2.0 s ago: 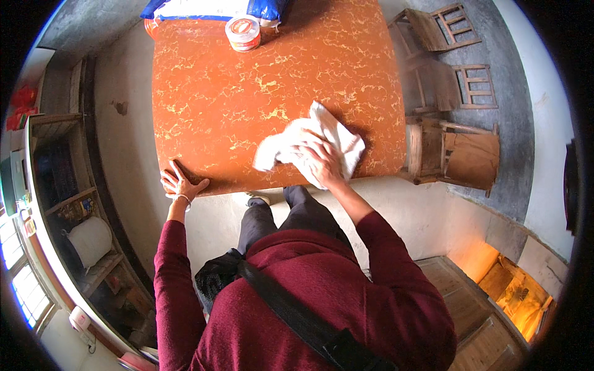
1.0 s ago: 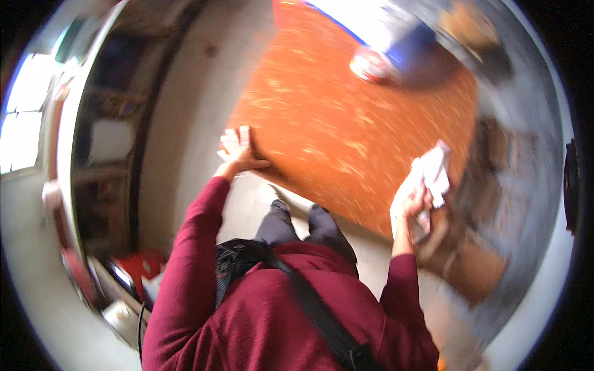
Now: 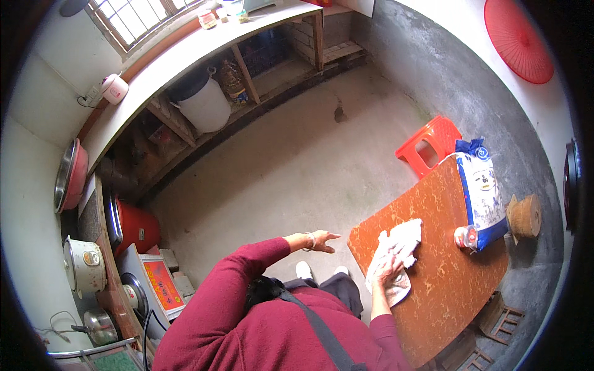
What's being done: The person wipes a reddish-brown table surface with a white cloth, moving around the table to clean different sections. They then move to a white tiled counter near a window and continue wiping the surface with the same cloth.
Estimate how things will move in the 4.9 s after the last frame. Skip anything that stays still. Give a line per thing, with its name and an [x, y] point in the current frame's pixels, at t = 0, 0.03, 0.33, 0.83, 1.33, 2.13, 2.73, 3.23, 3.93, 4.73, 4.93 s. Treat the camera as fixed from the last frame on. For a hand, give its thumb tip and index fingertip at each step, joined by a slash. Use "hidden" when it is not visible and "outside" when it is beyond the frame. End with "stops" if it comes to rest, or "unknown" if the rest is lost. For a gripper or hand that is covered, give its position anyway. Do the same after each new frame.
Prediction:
white cloth with orange stripes: [394, 258] [391, 254] [371, 227] [311, 128] [223, 23] [204, 51] [199, 46] [199, 42] [188, 47] [170, 67] [177, 74]
left hand: [331, 252]/[339, 234] [327, 249]/[335, 231] [302, 217]/[304, 201] [256, 121]/[252, 114] [195, 84]/[190, 80] [179, 75]/[173, 74] [178, 77]/[173, 74] [176, 78]/[173, 76] [174, 81]/[168, 80] [165, 92]/[157, 92] [159, 98]/[151, 101]
right hand: [384, 262]/[392, 252] [380, 258]/[389, 249] [361, 228]/[364, 220] [314, 130]/[312, 125] [227, 15]/[225, 11] [199, 53]/[198, 52] [198, 50]/[194, 48] [194, 46]/[192, 41] [185, 50]/[181, 48] [172, 68]/[164, 69] [184, 72]/[176, 73]

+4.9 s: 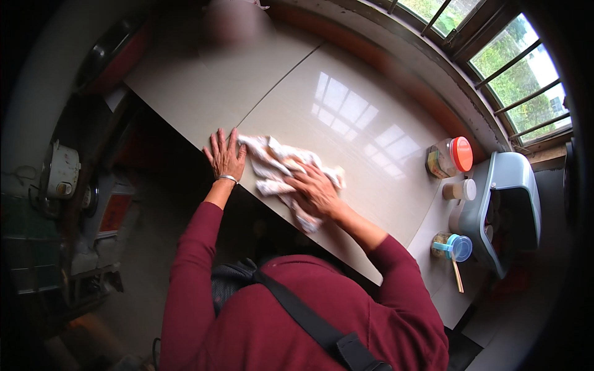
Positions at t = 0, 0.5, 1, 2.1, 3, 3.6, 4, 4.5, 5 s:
white cloth with orange stripes: [290, 176] [317, 123] [386, 198] [330, 231] [392, 156] [400, 132] [364, 84] [246, 127] [278, 117]
left hand: [244, 147]/[233, 130] [245, 145]/[234, 128] [242, 145]/[232, 128] [238, 142]/[230, 125] [245, 145]/[235, 128] [243, 146]/[234, 129] [241, 151]/[231, 132] [241, 147]/[223, 128] [293, 151]/[279, 119]
right hand: [297, 192]/[288, 178] [312, 127]/[308, 111] [380, 212]/[383, 197] [333, 244]/[334, 228] [386, 159]/[390, 146] [396, 130]/[403, 119] [356, 73]/[366, 72] [246, 143]/[239, 131] [309, 117]/[311, 106]

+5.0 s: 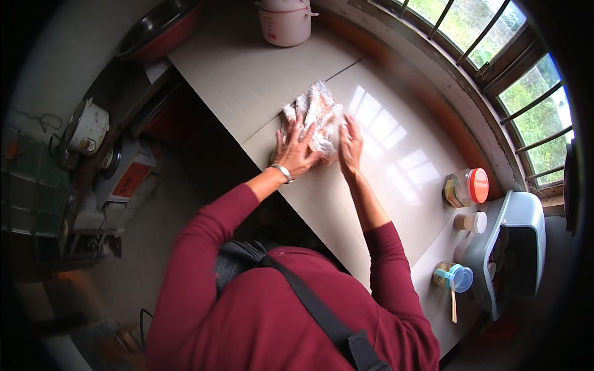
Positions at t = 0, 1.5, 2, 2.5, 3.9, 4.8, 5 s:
white cloth with orange stripes: [313, 119] [248, 80] [254, 72] [235, 85] [271, 67] [290, 113] [277, 71]
left hand: [321, 153]/[313, 121] [259, 83]/[254, 78] [260, 80]/[257, 70] [229, 90]/[229, 81] [268, 73]/[270, 64] [281, 116]/[290, 110] [276, 75]/[279, 67]
right hand: [341, 125]/[344, 115] [378, 152]/[380, 146] [377, 151]/[377, 145] [379, 153]/[380, 147] stops

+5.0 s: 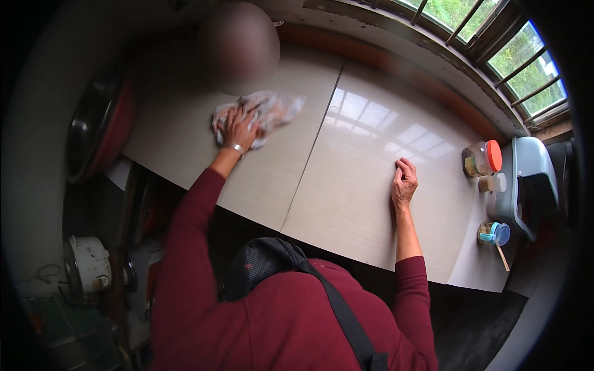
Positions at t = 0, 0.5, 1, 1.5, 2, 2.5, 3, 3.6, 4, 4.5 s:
white cloth with orange stripes: [254, 118] [320, 167] [318, 91] [261, 160] [246, 165] [174, 145] [277, 194] [340, 187] [277, 115] [302, 169]
left hand: [257, 123]/[253, 112] [319, 178]/[323, 163] [332, 100]/[328, 87] [255, 170]/[254, 156] [257, 175]/[255, 160] [191, 143]/[179, 135] [274, 204]/[278, 188] [336, 201]/[339, 185] [296, 123]/[284, 99] [303, 180]/[302, 159]
right hand: [401, 169]/[398, 162] [402, 167]/[399, 161] [401, 167]/[398, 160] [403, 168]/[399, 160] [404, 165]/[401, 157] [407, 167]/[403, 159] [402, 161]/[399, 156] [446, 227]/[454, 219] [443, 224]/[452, 214] [449, 228]/[456, 218]

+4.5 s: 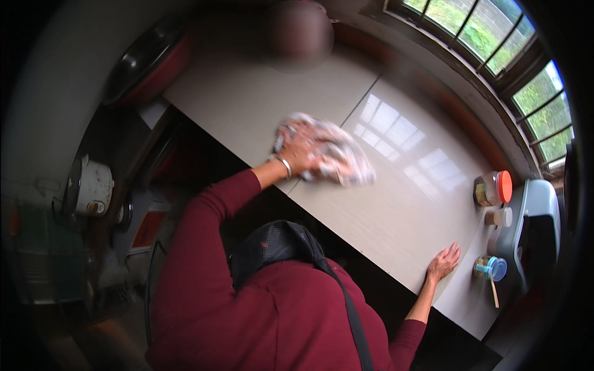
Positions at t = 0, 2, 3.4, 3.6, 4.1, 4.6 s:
white cloth with orange stripes: [323, 150] [351, 161] [423, 216] [417, 213] [422, 251] [342, 197]
left hand: [322, 160]/[325, 141] [339, 162]/[345, 147] [418, 198]/[430, 178] [371, 152]/[379, 133] [326, 142]/[328, 123] unknown
right hand: [447, 250]/[456, 243] [442, 246]/[453, 239] [447, 244]/[457, 240] [426, 200]/[439, 196] [398, 244]/[410, 232] [317, 217]/[319, 200]

